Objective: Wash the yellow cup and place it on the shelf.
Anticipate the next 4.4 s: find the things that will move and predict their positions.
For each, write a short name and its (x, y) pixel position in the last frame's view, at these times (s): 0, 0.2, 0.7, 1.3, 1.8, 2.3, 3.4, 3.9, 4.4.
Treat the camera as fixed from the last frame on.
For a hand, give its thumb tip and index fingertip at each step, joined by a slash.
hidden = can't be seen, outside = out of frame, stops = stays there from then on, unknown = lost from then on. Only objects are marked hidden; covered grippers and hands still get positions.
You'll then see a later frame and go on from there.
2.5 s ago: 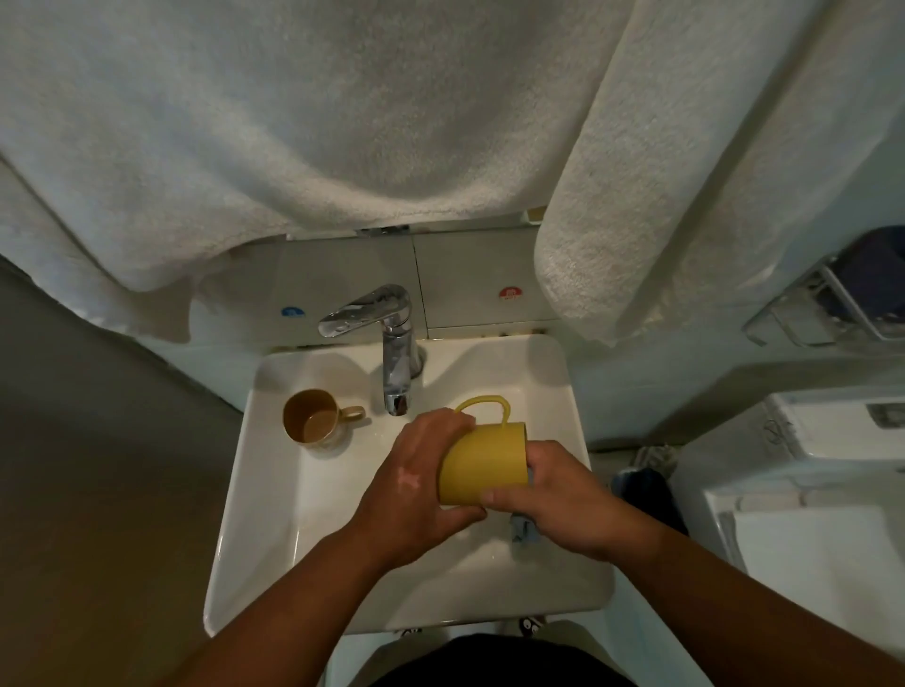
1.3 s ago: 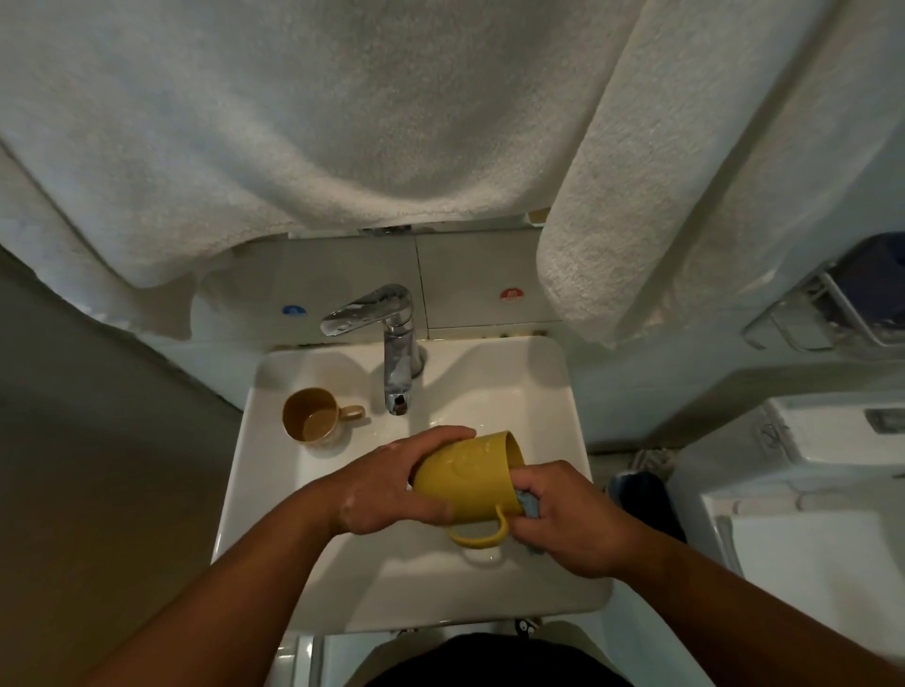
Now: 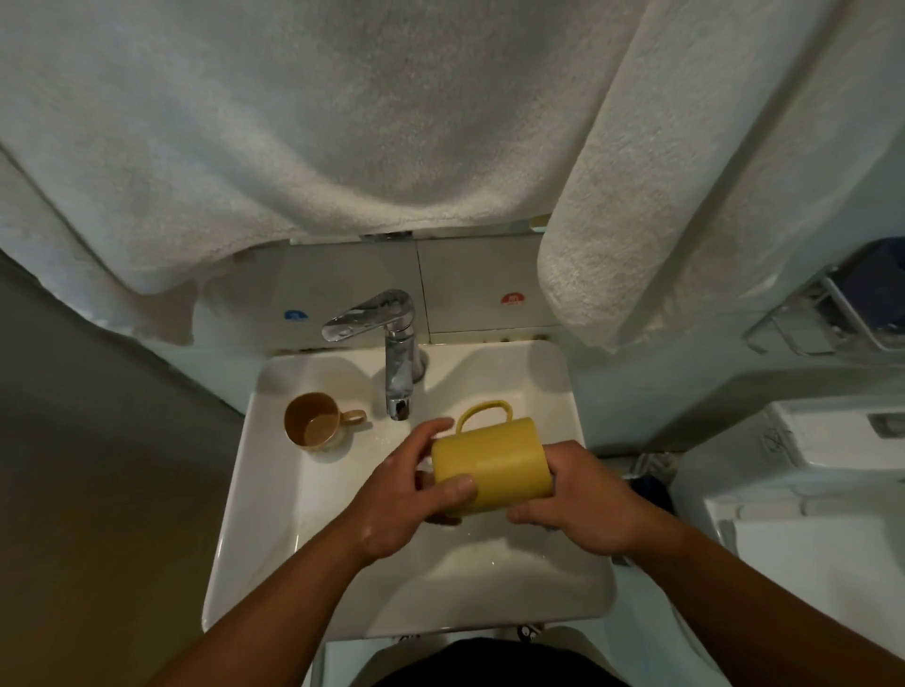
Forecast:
yellow mug: (492, 465) (489, 475) (479, 467) (446, 462) (455, 467) (461, 462) (462, 466) (480, 469) (487, 455)
blue cloth: hidden hidden (545, 477) (492, 447) (483, 450) (482, 438) (457, 428) (528, 472) (529, 459)
left hand: (480, 492)/(460, 421) (483, 500)/(464, 434) (474, 510)/(454, 427) (462, 477)/(434, 434) (472, 475)/(445, 434) (487, 490)/(454, 432) (489, 511)/(465, 427) (493, 520)/(473, 429) (503, 495)/(481, 435)
right hand: (504, 514)/(506, 486) (506, 534)/(490, 494) (511, 486)/(500, 446) (514, 433)/(506, 438) (484, 446)/(479, 418) (490, 451)/(475, 431) (461, 455)/(456, 431) (503, 426)/(515, 428) (541, 398)/(537, 414)

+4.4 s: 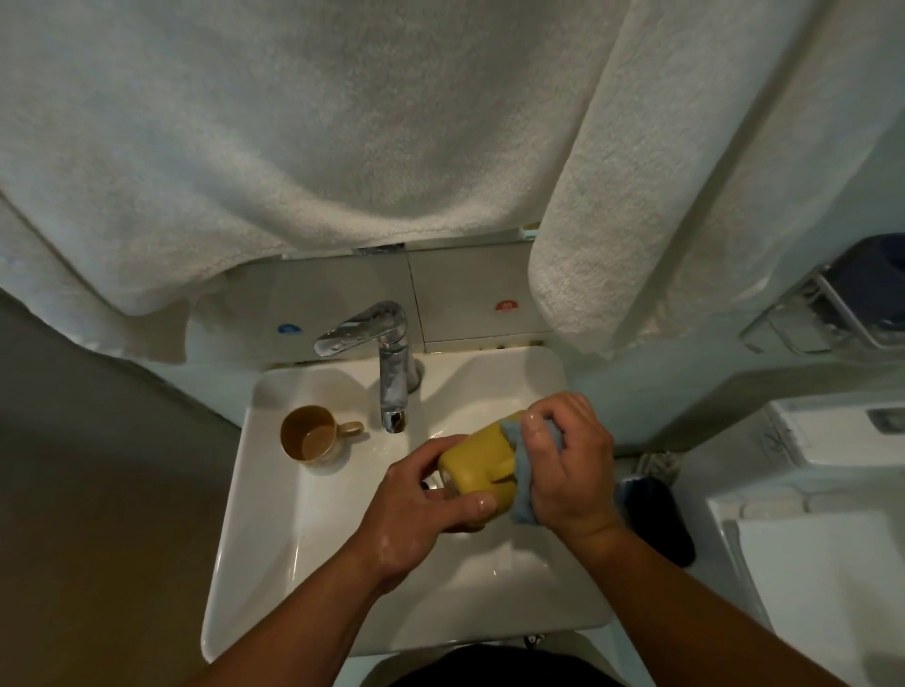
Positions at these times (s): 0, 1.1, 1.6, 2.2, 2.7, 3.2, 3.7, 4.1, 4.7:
yellow mug: (484, 466) (474, 450) (481, 476) (458, 473) (490, 458) (463, 476) (486, 465) (493, 465) (472, 467)
blue cloth: (525, 470) (534, 483) (524, 489) (489, 502) (541, 479) (482, 449) (536, 456) (564, 476) (500, 435)
left hand: (500, 508)/(477, 446) (488, 505)/(453, 421) (492, 536)/(472, 440) (503, 526)/(477, 440) (510, 506)/(480, 436) (498, 510)/(471, 450) (503, 507)/(470, 436) (496, 515)/(469, 433) (496, 521)/(462, 436)
right hand: (535, 408)/(532, 425) (530, 420)/(530, 424) (503, 437)/(489, 416) (475, 455)/(467, 430) (544, 408)/(532, 414) (478, 463)/(479, 443) (531, 421)/(526, 401) (566, 395)/(553, 403) (500, 431)/(491, 415)

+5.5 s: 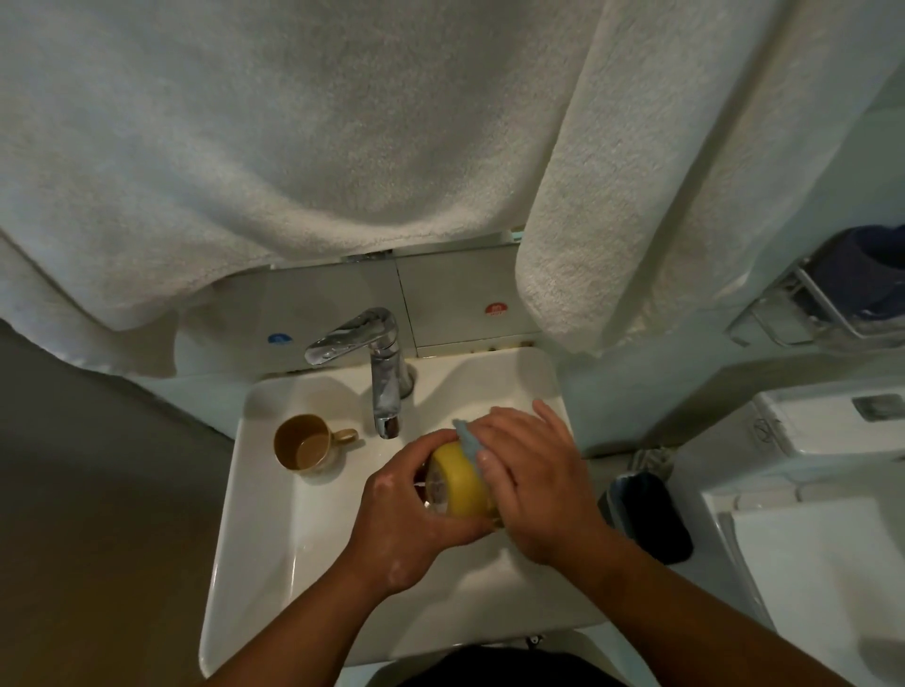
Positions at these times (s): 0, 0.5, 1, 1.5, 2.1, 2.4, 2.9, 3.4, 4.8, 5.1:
yellow mug: (462, 479) (476, 470) (479, 482) (483, 478) (475, 455) (488, 475) (494, 473) (482, 479) (447, 483) (453, 500)
blue cloth: (471, 443) (513, 455) (499, 446) (531, 489) (447, 463) (512, 431) (540, 492) (542, 454) (441, 480) (456, 473)
left hand: (497, 529)/(459, 433) (497, 495)/(463, 447) (494, 543)/(463, 449) (496, 541)/(466, 434) (501, 517)/(467, 442) (505, 537)/(475, 438) (492, 535)/(474, 426) (502, 534)/(466, 424) (480, 539)/(457, 437) (496, 545)/(468, 440)
right hand: (480, 444)/(466, 427) (515, 431)/(504, 414) (508, 430)/(484, 418) (519, 420)/(502, 405) (465, 468)/(446, 443) (521, 426)/(505, 417) (556, 423)/(534, 406) (544, 412)/(528, 397) (457, 504)/(440, 475) (472, 481)/(457, 453)

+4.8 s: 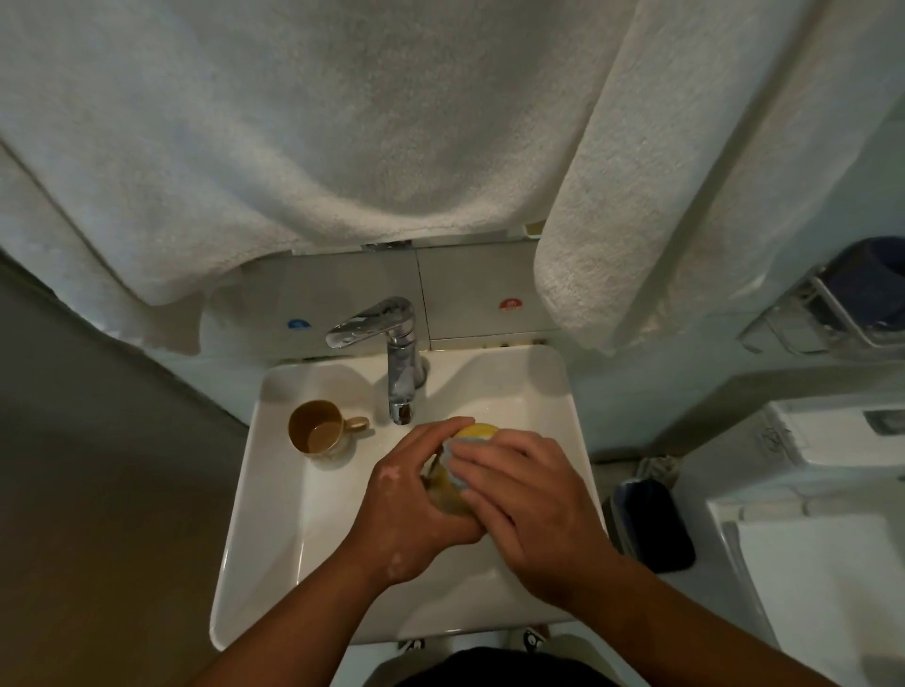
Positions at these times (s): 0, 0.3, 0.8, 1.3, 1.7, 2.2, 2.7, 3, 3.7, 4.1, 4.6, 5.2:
yellow mug: (460, 467) (464, 483) (472, 466) (508, 460) (524, 489) (544, 493) (556, 466) (655, 447) outside outside outside outside
blue cloth: (455, 460) (470, 453) (471, 470) (520, 470) (562, 495) (567, 487) (595, 494) (585, 489) stops
left hand: (490, 523)/(470, 423) (505, 528)/(482, 426) (502, 524)/(481, 424) (537, 516)/(508, 420) (551, 528)/(510, 447) (565, 522)/(529, 451) (574, 490)/(532, 412) (669, 436)/(645, 369) outside outside outside outside
right hand: (469, 485)/(453, 458) (486, 463)/(471, 437) (485, 493)/(465, 468) (536, 486)/(515, 456) (574, 431)/(591, 430) (563, 482)/(593, 462) (608, 476)/(618, 423) (667, 451)/(673, 369) outside outside outside outside

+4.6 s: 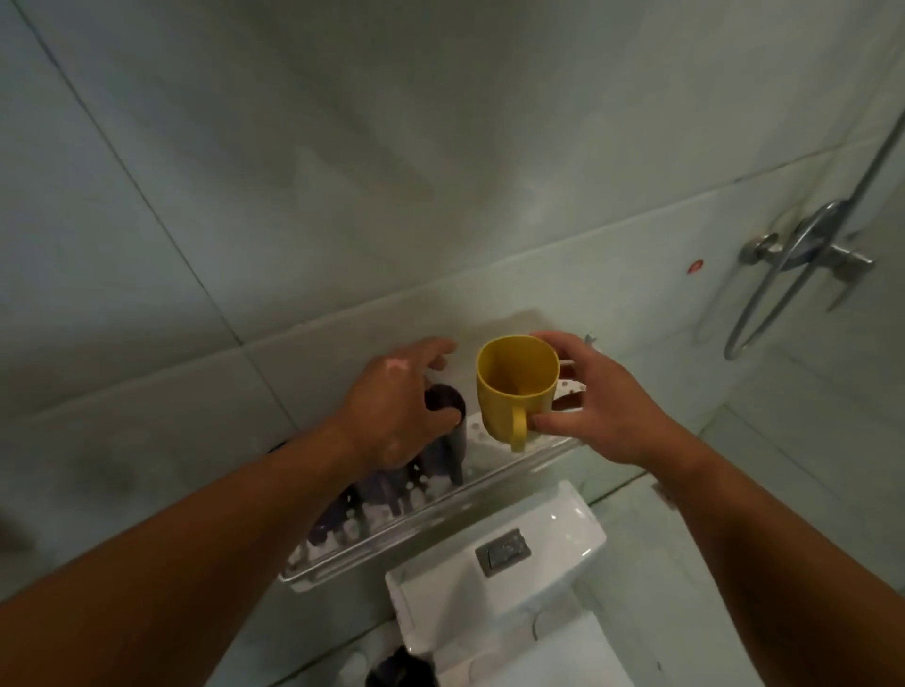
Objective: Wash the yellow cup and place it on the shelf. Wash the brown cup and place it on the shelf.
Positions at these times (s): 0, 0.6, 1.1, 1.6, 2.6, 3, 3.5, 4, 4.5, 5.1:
yellow mug: (516, 385) (494, 403) (493, 401) (494, 402) hidden hidden hidden hidden hidden hidden
left hand: (457, 410)/(456, 336) (436, 437)/(427, 437) (439, 434)/(430, 437) (437, 434)/(432, 423) outside outside outside outside outside outside
right hand: (521, 427)/(527, 339) (503, 430)/(496, 367) (503, 427)/(496, 367) (509, 428)/(500, 363) outside outside outside outside outside outside

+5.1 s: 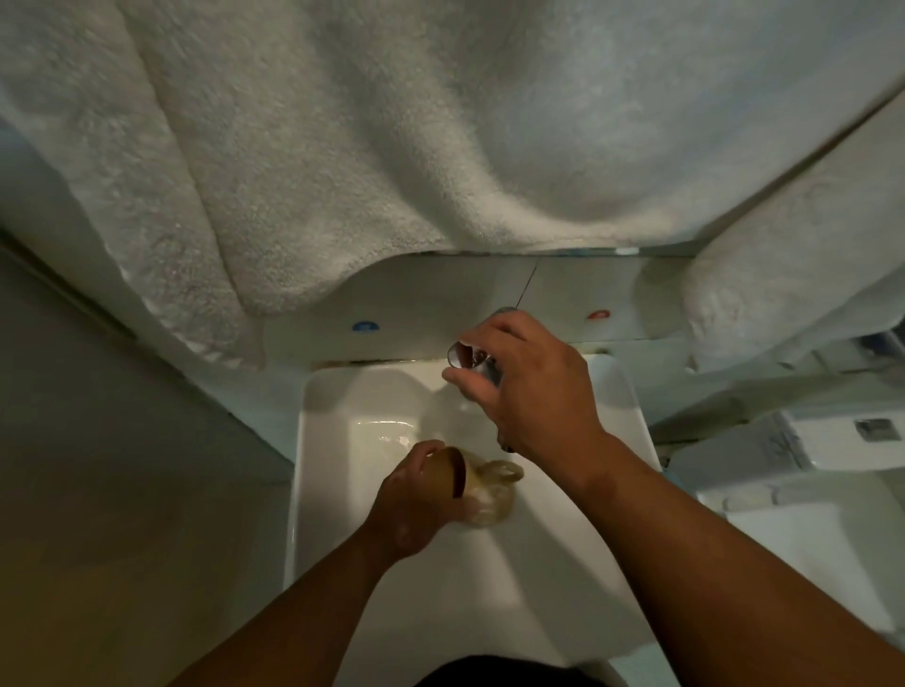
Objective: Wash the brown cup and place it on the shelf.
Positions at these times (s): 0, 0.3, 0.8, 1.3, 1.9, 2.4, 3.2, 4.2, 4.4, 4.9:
brown mug: (472, 490) (479, 492) (479, 493) (464, 498) (476, 492) (484, 480) (494, 482) stops
chrome faucet lever: (481, 348) (483, 345) (485, 342) (492, 333) stops
left hand: (483, 507)/(449, 446) (489, 509)/(459, 452) (487, 496)/(452, 465) (445, 502)/(438, 473) (459, 497)/(444, 461) (481, 489)/(452, 447) (473, 452)/(470, 448) (503, 460)/(485, 446) (503, 456)/(486, 443) (486, 445)/(481, 448)
right hand: (446, 372)/(462, 342) (453, 361)/(468, 336) (456, 355)/(469, 334) (524, 474)/(521, 462) (494, 469)/(489, 456) (500, 444)/(492, 443) (513, 446)/(504, 437) (517, 442)/(512, 440) (518, 439)/(513, 440) (507, 449)/(507, 447)

